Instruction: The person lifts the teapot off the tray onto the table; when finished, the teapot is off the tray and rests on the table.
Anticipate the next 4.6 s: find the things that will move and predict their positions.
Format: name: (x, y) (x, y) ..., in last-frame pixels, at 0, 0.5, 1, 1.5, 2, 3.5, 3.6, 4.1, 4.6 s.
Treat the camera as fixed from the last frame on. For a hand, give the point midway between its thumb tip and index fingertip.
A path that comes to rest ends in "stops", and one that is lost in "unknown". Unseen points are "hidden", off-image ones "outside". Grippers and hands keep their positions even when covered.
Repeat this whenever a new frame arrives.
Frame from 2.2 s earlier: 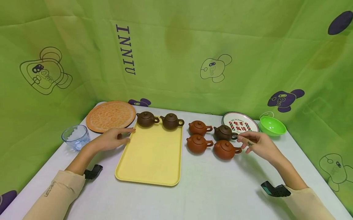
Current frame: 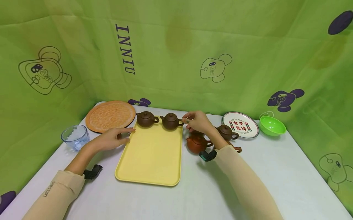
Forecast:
dark brown round clay teapot: (171, 122) (171, 122) (170, 122) (171, 122) (171, 122) (180, 118) (182, 119) (195, 128) (201, 141)
right hand: (182, 120) (180, 121) (179, 122) (178, 122) (179, 122) (190, 119) (194, 120) (207, 131) (214, 145)

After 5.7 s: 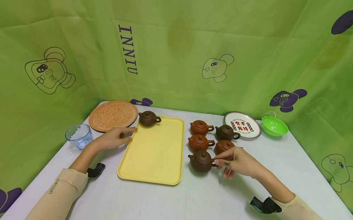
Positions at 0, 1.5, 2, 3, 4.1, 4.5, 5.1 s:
right hand: (214, 163) (212, 164) (214, 161) (199, 133) (172, 117) (166, 116) (158, 118)

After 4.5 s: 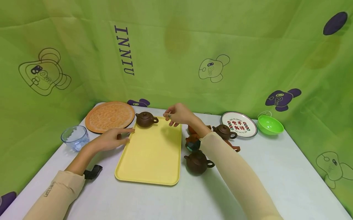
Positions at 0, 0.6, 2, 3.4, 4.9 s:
dark brown squat clay teapot: (145, 120) (145, 120) (145, 119) (158, 117) (213, 140)
right hand: (163, 116) (156, 119) (153, 119) (168, 115) (228, 140)

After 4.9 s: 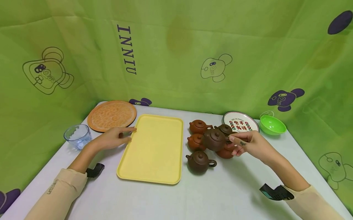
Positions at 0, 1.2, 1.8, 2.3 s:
dark brown squat clay teapot: (215, 139) (230, 166) (229, 168) (229, 169)
right hand: (229, 140) (246, 168) stops

